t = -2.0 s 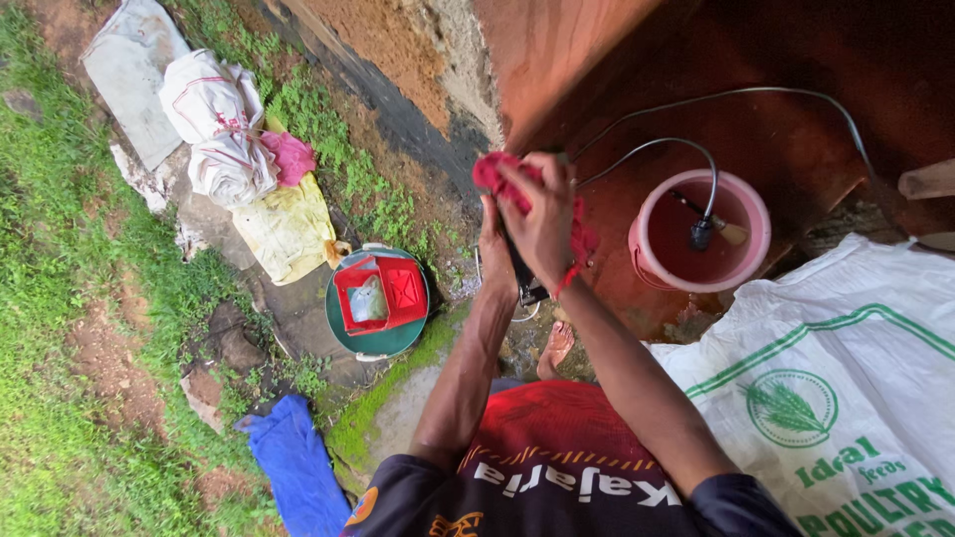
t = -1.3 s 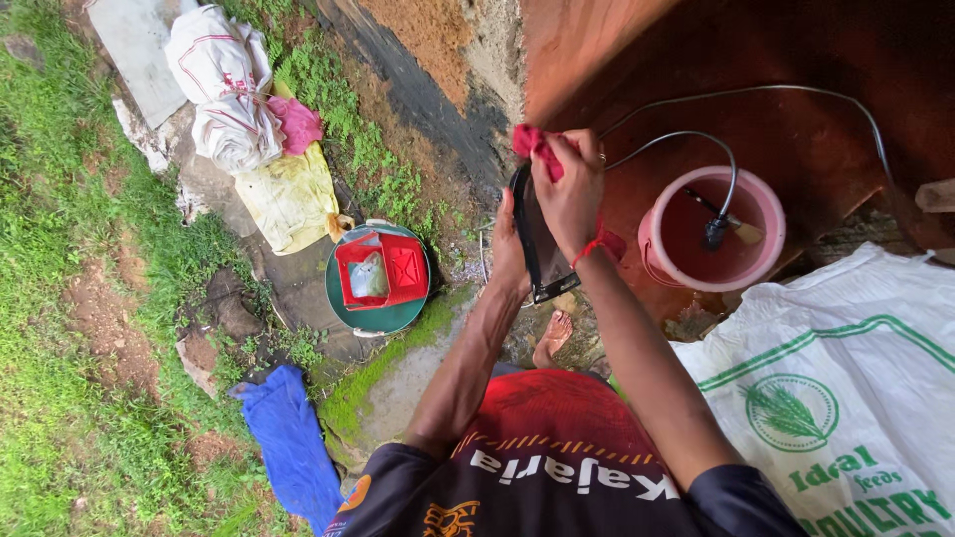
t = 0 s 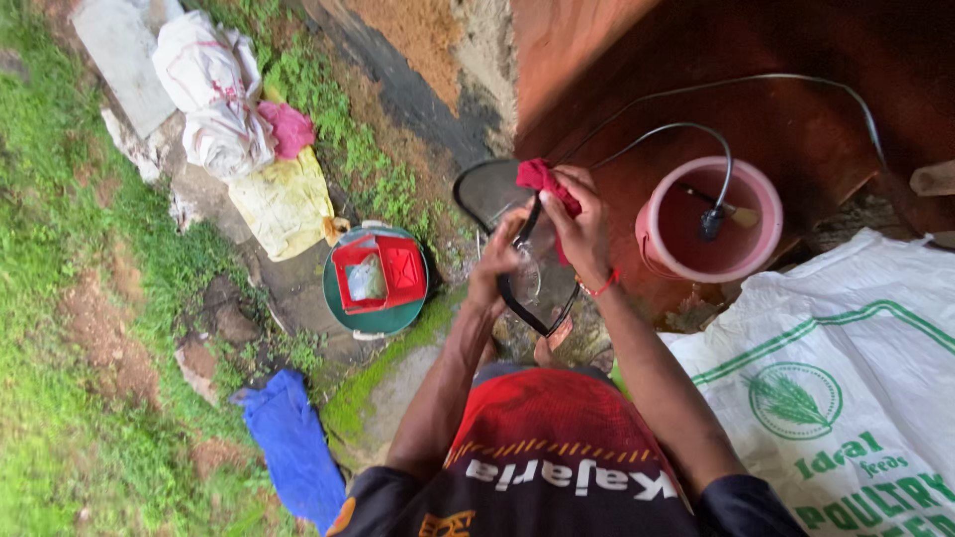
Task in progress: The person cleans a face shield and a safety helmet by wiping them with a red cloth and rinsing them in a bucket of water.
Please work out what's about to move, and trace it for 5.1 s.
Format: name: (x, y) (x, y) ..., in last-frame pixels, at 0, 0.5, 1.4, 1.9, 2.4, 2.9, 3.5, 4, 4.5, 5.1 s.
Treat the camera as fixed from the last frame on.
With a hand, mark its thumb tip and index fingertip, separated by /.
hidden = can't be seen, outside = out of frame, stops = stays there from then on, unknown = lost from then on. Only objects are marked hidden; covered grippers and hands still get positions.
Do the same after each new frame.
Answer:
mesh face shield with black rim: (519, 236) (540, 228) (533, 182) (528, 184) (534, 193) (531, 190) (529, 224) (525, 208) (526, 218) (532, 219)
red cloth: (546, 186) (553, 256) (527, 242) (533, 260) (684, 272) (704, 256) (699, 246) (524, 240) (598, 201) (532, 197)
left hand: (516, 256)/(527, 209) (464, 228)/(519, 198) (477, 201)/(519, 179) (450, 200)/(503, 173) (475, 213)/(492, 157) (493, 241)/(487, 171) (484, 225)/(494, 191) (497, 223)/(510, 201) (507, 233)/(508, 202) (524, 259)/(511, 216)
right hand: (545, 195)/(544, 180) (509, 285)/(501, 263) (498, 251)/(495, 230) (503, 288)/(500, 261) (726, 248)/(713, 236) (687, 235)/(714, 224) (698, 236)/(697, 223) (525, 259)/(528, 232) (603, 179)/(603, 180) (538, 203)/(539, 187)

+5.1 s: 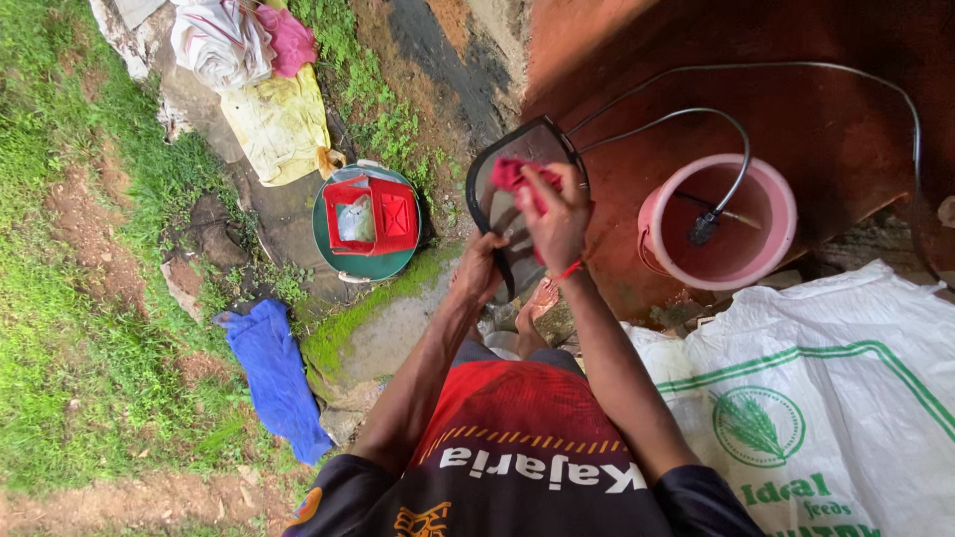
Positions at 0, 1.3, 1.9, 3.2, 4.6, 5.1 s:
mesh face shield with black rim: (519, 206) (536, 204) (483, 266) (499, 205) (501, 213) (526, 204)
red cloth: (522, 182) (517, 238) (530, 182) (513, 212) (511, 231) (528, 239)
left hand: (503, 249)/(498, 198) (522, 262)/(528, 240) (535, 272)/(513, 212) (525, 266)/(525, 244) (514, 268)/(515, 227) (520, 260)/(522, 221)
right hand: (528, 189)/(531, 172) (502, 251)/(505, 228) (527, 186)/(535, 174) (510, 214)/(519, 204) (515, 239)/(517, 224) (502, 258)/(501, 239)

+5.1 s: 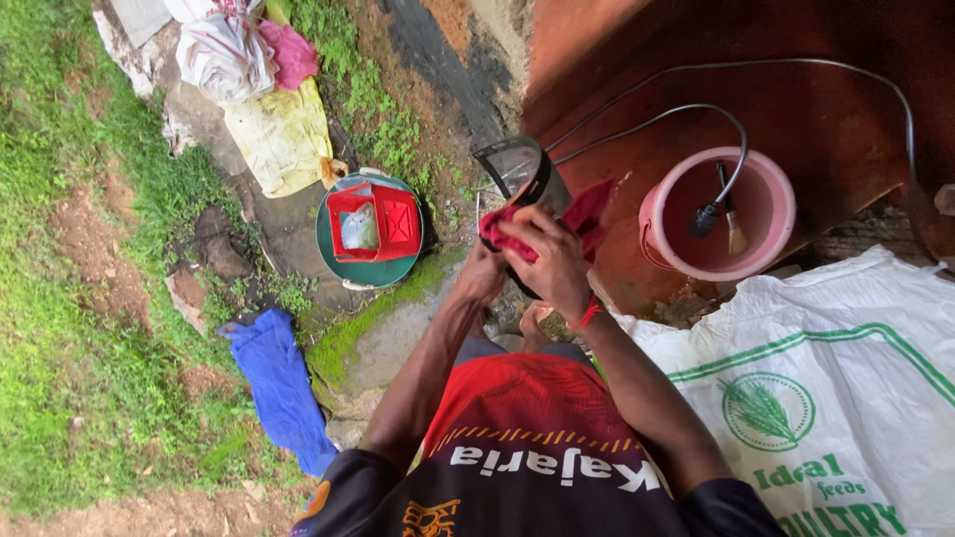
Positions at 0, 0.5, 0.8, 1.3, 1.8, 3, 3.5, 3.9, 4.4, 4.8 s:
mesh face shield with black rim: (530, 197) (535, 225) (536, 230) (540, 220) (542, 249) (573, 186) (603, 178) (553, 198) (521, 186) (537, 180)
red cloth: (534, 227) (571, 196) (569, 198) (540, 232) (552, 200) (580, 230) (561, 228) (648, 162) (737, 242) (701, 232)
left hand: (526, 252)/(526, 214) (529, 282)/(537, 223) (494, 215)/(538, 188) (519, 261)/(520, 176) (526, 273)/(535, 187) (510, 197)/(538, 192) (547, 277)/(544, 210) (511, 245)/(520, 216) (464, 205)/(474, 180) (468, 201)/(489, 196)
right hand: (509, 247)/(507, 227) (563, 180)/(570, 177) (562, 185)/(567, 186) (533, 260)/(526, 224) (542, 188)/(542, 175) (529, 243)/(530, 220) (544, 196)/(543, 182) (698, 121)/(686, 107) (760, 227)/(767, 218) (680, 225)/(713, 216)

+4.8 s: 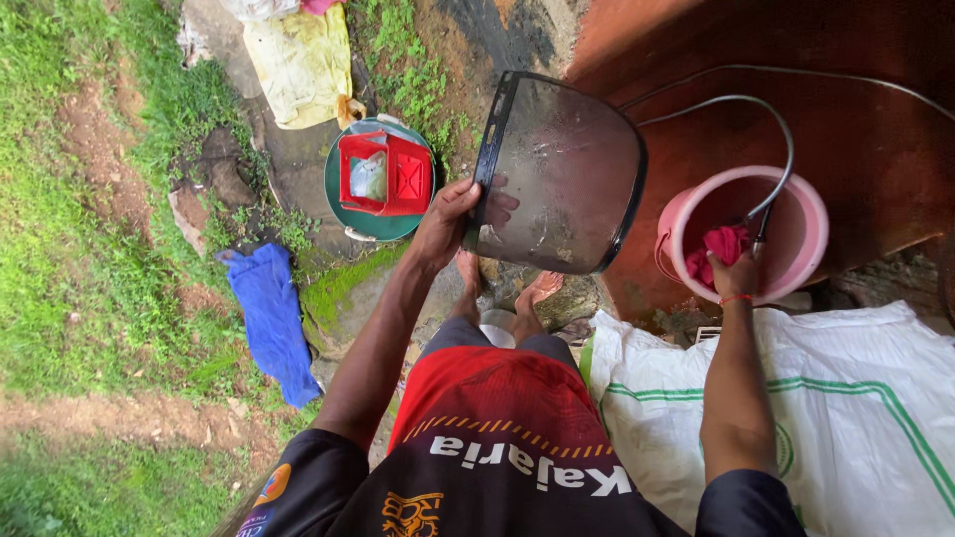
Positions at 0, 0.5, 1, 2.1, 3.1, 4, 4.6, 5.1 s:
mesh face shield with black rim: (558, 173) (514, 179) (534, 215) (504, 153) (487, 174) (557, 211) (559, 226) (582, 250)
red cloth: (719, 251) (714, 251) (624, 245) (566, 243) (510, 272) (519, 258) (608, 174) (552, 185)
left hand: (479, 183)/(503, 181) (502, 243)/(521, 222) (510, 255)/(524, 243) (477, 202)/(490, 186) (481, 235)/(481, 213) (509, 272)/(518, 232) (514, 291)/(536, 233) (524, 299)/(547, 250)
right hand: (699, 239)/(735, 236) (703, 239)/(716, 240) (625, 263)/(628, 226) (560, 270)/(571, 234) (515, 303)/(510, 272) (520, 288)/(501, 260) (595, 201)/(595, 175) (563, 204)/(546, 177)

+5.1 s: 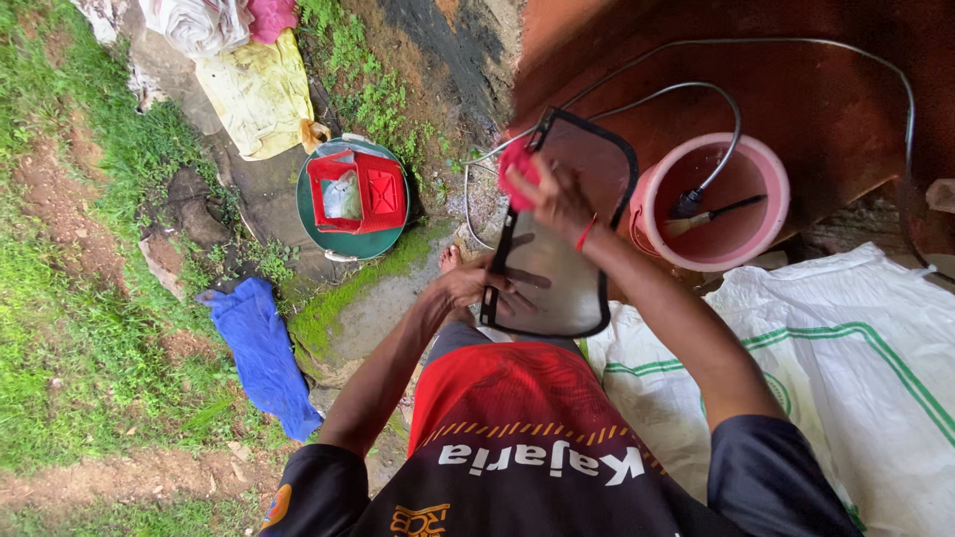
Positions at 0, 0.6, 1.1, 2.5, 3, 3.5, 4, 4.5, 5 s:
mesh face shield with black rim: (558, 233) (563, 231) (549, 239) (519, 206) (528, 192) (530, 202) (549, 203) (564, 208) (535, 204)
red cloth: (519, 173) (539, 227) (537, 153) (749, 222) (739, 174) stops
paintbrush with black handle: (707, 216) (707, 216) (707, 216) (707, 216) (707, 216) (707, 216) (707, 216) (664, 169) (596, 175)
left hand: (509, 289)/(525, 238) (517, 301)/(537, 252) (498, 302)/(525, 242) (476, 264)/(483, 216) (480, 220)/(494, 204) (514, 257)/(520, 229) (529, 248)/(529, 230) (544, 251)/(548, 237) (525, 245)/(520, 227)
right hand: (533, 191)/(512, 166) (550, 254)/(525, 231) (542, 187)/(519, 155) (742, 197)/(781, 199) (665, 207)/(664, 210) (649, 209)/(630, 207) (678, 208)/(671, 216) (619, 218)/(607, 213) (687, 198)/(670, 202)

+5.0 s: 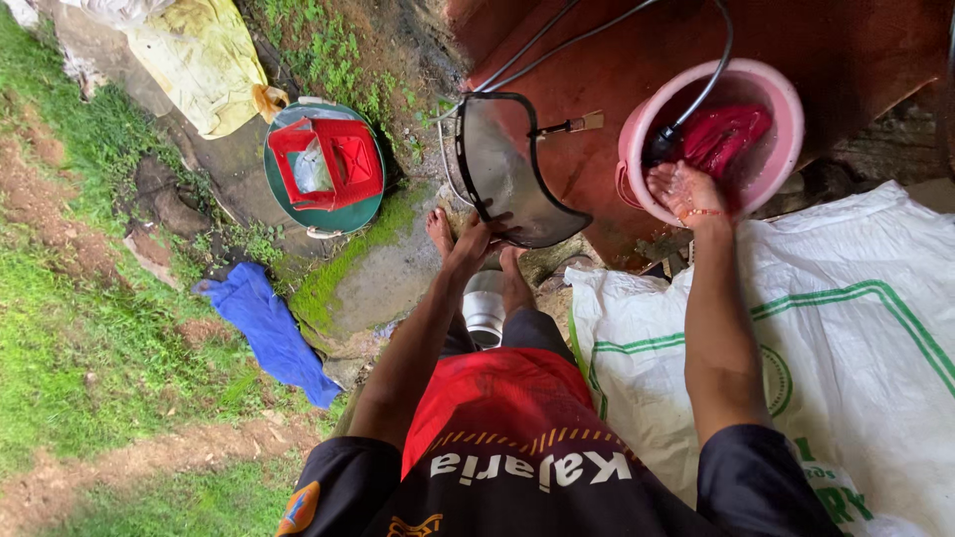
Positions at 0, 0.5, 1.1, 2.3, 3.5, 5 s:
mesh face shield with black rim: (507, 173) (509, 169) (523, 154) (559, 241) (509, 376) outside
left hand: (500, 222)/(494, 200) (492, 230)/(483, 193) (510, 197)/(512, 186) (444, 113)/(464, 106) (600, 354)/(595, 368) outside
right hand: (680, 152)/(660, 159) (694, 153)/(686, 153) (679, 153)/(671, 162) (742, 259)/(739, 238) (579, 424)/(596, 417) outside

